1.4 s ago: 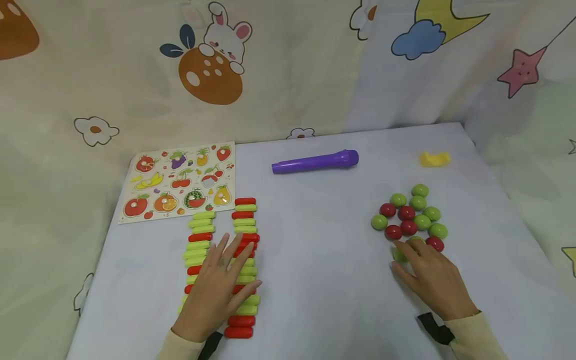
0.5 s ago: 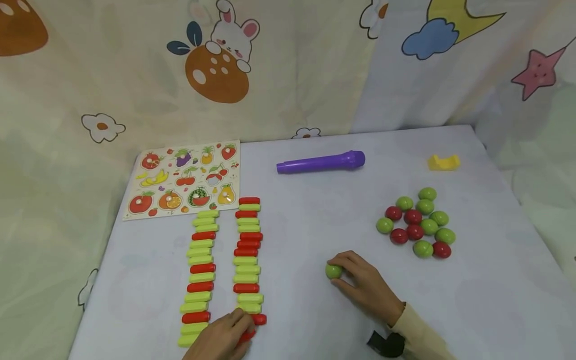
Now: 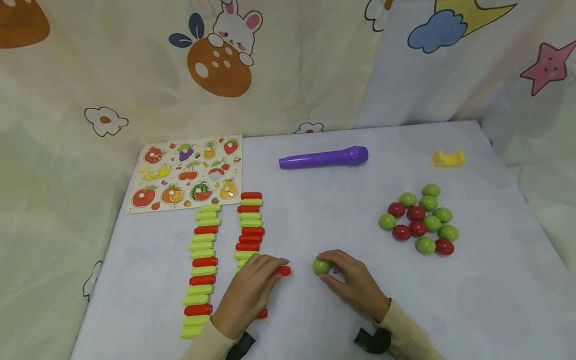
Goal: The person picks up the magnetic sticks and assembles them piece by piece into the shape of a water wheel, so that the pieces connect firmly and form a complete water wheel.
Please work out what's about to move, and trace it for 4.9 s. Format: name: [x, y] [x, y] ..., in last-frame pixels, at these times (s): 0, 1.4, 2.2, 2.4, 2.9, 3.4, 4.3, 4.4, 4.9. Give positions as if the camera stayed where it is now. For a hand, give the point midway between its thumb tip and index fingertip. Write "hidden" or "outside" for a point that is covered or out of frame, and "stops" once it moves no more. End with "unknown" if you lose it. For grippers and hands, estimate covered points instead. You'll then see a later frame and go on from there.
green magnetic ball: [321, 266] [318, 259] [311, 255] [310, 257] stops
red magnetic stick: [281, 271] [304, 274] [317, 270] [317, 271] [316, 272] [329, 270] stops
red magnetic stick: [261, 313] [266, 308] [285, 272] [289, 270] [298, 272] [309, 280] [314, 280] stops
lime green magnetic stick: [248, 304] [248, 304] [248, 304] [248, 304] [248, 304] [251, 300] [287, 273] [290, 271] [297, 268]
left hand: [287, 275] [267, 316] [286, 278] [289, 277] [300, 279] [263, 303] [288, 280] [291, 278] [297, 273]
right hand: [321, 271] [325, 259] [315, 288] [314, 289] [314, 290] [332, 275] stops

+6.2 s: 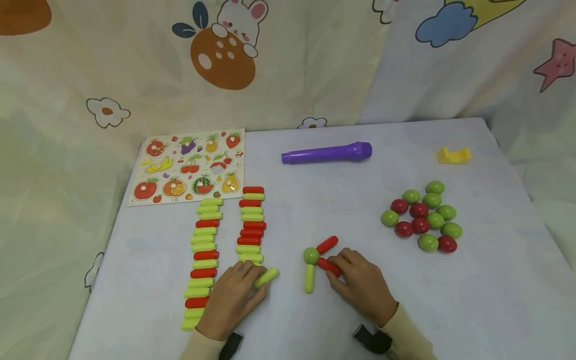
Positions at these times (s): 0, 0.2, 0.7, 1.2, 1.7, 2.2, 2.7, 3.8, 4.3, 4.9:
red magnetic stick: [328, 245] [325, 246] [324, 246] [326, 242] [319, 237] [314, 235] [304, 238] [300, 237] [310, 233] [300, 234]
red magnetic stick: [329, 267] [329, 267] [329, 267] [331, 264] [331, 256] [330, 252] [324, 243] [320, 238] [329, 242] [321, 235]
lime green magnetic stick: [310, 278] [311, 281] [310, 282] [315, 280] [322, 277] [321, 273] [328, 266] [330, 265] [327, 270] [328, 263]
lime green magnetic stick: [266, 278] [282, 272] [294, 267] [295, 269] [300, 274] [301, 276] [314, 281] [319, 276] stops
red magnetic stick: [246, 271] [246, 271] [246, 271] [252, 279] [251, 282] [269, 278] [292, 265] [294, 263] [295, 253] [297, 258]
lime green magnetic stick: [248, 264] [248, 264] [248, 264] [248, 264] [248, 264] [248, 264] [248, 264] [253, 266] [255, 270] [293, 272]
left hand: [268, 282] [283, 277] [294, 273] [256, 281] [252, 285] [269, 278] [290, 269] [258, 265] [257, 275] [296, 274]
right hand: [330, 272] [329, 272] [329, 272] [332, 268] [334, 260] [322, 276] [327, 269] stops

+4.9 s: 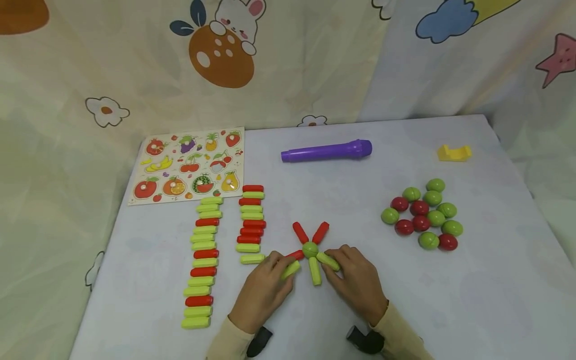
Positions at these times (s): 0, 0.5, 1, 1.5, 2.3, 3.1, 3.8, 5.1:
red magnetic stick: [300, 233] [304, 232] [305, 231] [311, 230] [311, 227] [309, 225] [310, 229] hidden
red magnetic stick: [320, 233] [324, 239] [325, 238] [323, 246] [331, 248] [335, 246] [329, 246] [322, 228]
lime green magnetic stick: [328, 261] [324, 267] [324, 265] [322, 269] [324, 274] [327, 275] [326, 275] [331, 248]
lime green magnetic stick: [315, 271] [308, 275] [308, 273] [304, 277] hidden hidden hidden [321, 267]
red magnetic stick: [295, 256] [289, 249] [290, 247] [286, 239] [284, 239] [285, 241] [289, 242] hidden
lime green magnetic stick: [291, 270] [298, 262] [298, 259] hidden hidden hidden hidden hidden
green magnetic ball: [390, 216] [390, 216] [390, 216] [390, 216] [369, 228] [349, 243] [349, 244] [332, 216]
red magnetic ball: [403, 227] [403, 227] [403, 227] [403, 227] [403, 227] [403, 227] [400, 247] [361, 243]
left hand: [295, 272] [302, 266] [303, 262] [316, 256] [328, 251] [332, 255] [323, 272] [323, 247]
right hand: [325, 264] [322, 266] [322, 264] [327, 250] [366, 234] [361, 242] [390, 256] [385, 241]

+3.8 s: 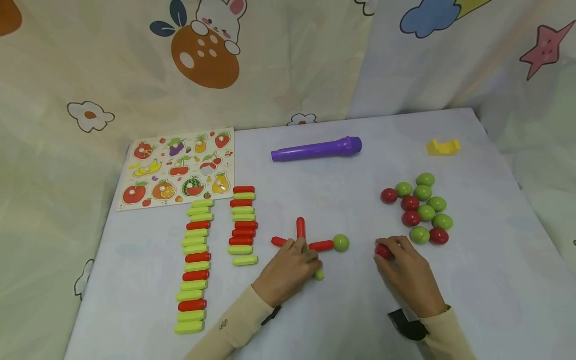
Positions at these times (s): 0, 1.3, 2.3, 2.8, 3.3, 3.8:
red magnetic stick: [321, 245] [314, 228] [290, 224] stops
lime green magnetic stick: [319, 274] [323, 247] [313, 229] [314, 225] [314, 226] [312, 230]
lime green magnetic stick: hidden [313, 266] [323, 247] [329, 247] [329, 246] [322, 248]
red magnetic stick: [281, 242] hidden [304, 275] [304, 278] [304, 281] [302, 270]
green magnetic ball: [341, 242] [323, 215] [284, 215] stops
red magnetic ball: [383, 250] [340, 251] [320, 221] [320, 221] [320, 219] [316, 217]
green magnetic ball: [419, 235] [419, 235] [360, 244] [347, 247] stops
left hand: [316, 271] [315, 247] [314, 249] [323, 251] [327, 250] [308, 251]
right hand: [381, 253] [376, 238] [359, 247] [346, 251] [346, 248] [432, 237]

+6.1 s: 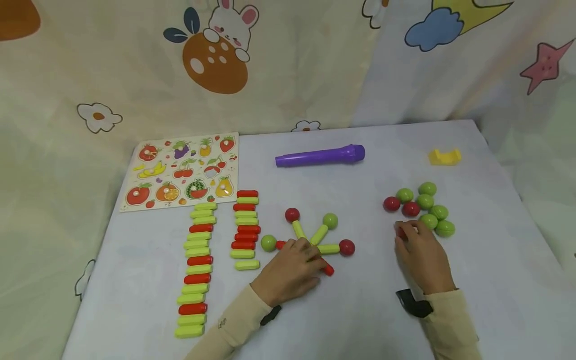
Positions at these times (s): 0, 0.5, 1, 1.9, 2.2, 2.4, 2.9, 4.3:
green magnetic ball: hidden hidden hidden [306, 250] [306, 250] [306, 250] [306, 250] [327, 239]
red magnetic stick: hidden hidden hidden [301, 271] [301, 271] [301, 271] [301, 271] [308, 241]
red magnetic stick: [283, 245] [284, 246] [284, 245] [288, 246] [288, 246] [288, 246] [288, 246] [321, 222]
lime green magnetic stick: [298, 229] [297, 229] [298, 229] [298, 232] [298, 232] [298, 232] [298, 232] [341, 228]
lime green magnetic stick: [319, 234] [318, 233] [318, 234] [319, 236] [319, 236] [319, 236] [319, 236] [340, 246]
red magnetic stick: [328, 269] [328, 269] [327, 272] [321, 266] [321, 266] [321, 266] [321, 266] [319, 258]
lime green magnetic stick: [328, 249] [329, 247] [328, 249] [326, 250] [326, 250] [326, 250] [326, 250] [336, 259]
green magnetic ball: [268, 243] [267, 242] [267, 242] [268, 240] [268, 240] [268, 240] [268, 240] [317, 204]
red magnetic ball: [292, 215] [290, 215] [291, 215] [292, 215] [292, 215] [292, 215] [292, 215] [355, 216]
red magnetic ball: [347, 247] [344, 246] [345, 248] [346, 249] [346, 249] [346, 249] [346, 249] [344, 281]
red magnetic ball: [402, 231] [359, 258] [343, 279] [336, 282] [336, 282] [336, 282] [336, 282] [311, 276]
red magnetic ball: [411, 209] [411, 209] [411, 209] [412, 212] [412, 214] [413, 215] [361, 228] [286, 265]
left hand: [324, 273] [323, 267] [326, 270] [293, 261] [290, 260] [289, 260] [297, 259] [296, 267]
right hand: [401, 234] [358, 262] [342, 284] [402, 217] [410, 212] [417, 216] [363, 233] [343, 249]

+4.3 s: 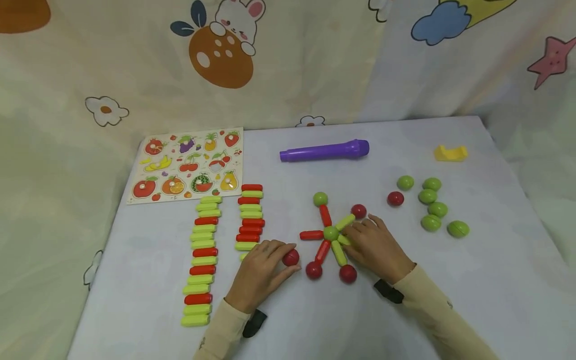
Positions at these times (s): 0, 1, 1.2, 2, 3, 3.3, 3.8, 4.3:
green magnetic ball: [330, 233] [324, 244] hidden hidden [330, 246] [325, 239] [322, 243] [322, 246]
red magnetic stick: [311, 235] [307, 245] [305, 245] [307, 244] [310, 246] [309, 246] [311, 258] [309, 257]
red magnetic stick: [325, 216] [323, 225] [322, 218] [326, 218] [328, 227] [318, 221] [307, 230] [306, 235]
lime green magnetic stick: [345, 222] hidden hidden [355, 233] [346, 237] [338, 225] [327, 226] [324, 226]
lime green magnetic stick: [344, 240] hidden hidden hidden [348, 257] [342, 243] [341, 239] [339, 237]
red magnetic stick: [322, 252] [316, 264] [314, 266] [316, 267] [319, 264] [319, 258] [325, 265] [331, 267]
lime green magnetic stick: [339, 253] [333, 268] [334, 275] [334, 274] [335, 268] [335, 258] [336, 255] [339, 254]
green magnetic ball: [320, 199] [321, 209] [321, 208] [326, 210] [327, 209] [312, 205] [294, 216] [290, 224]
red magnetic ball: [358, 211] [358, 223] [358, 224] [362, 229] [362, 228] [350, 212] [333, 209] [325, 208]
red magnetic ball: [347, 274] [340, 288] [340, 288] [338, 291] [339, 290] [346, 278] hidden hidden
red magnetic ball: [314, 270] [306, 282] [306, 281] [306, 281] [307, 282] [312, 278] [328, 289] [339, 288]
red magnetic ball: [291, 257] [286, 246] [289, 245] [291, 243] [290, 243] hidden hidden hidden
left hand: [299, 260] [293, 250] [294, 248] [297, 245] [291, 249] [310, 253] [313, 264] [309, 259]
right hand: [347, 243] [324, 248] [315, 245] [313, 250] [350, 260] [346, 246] [338, 258] [341, 257]

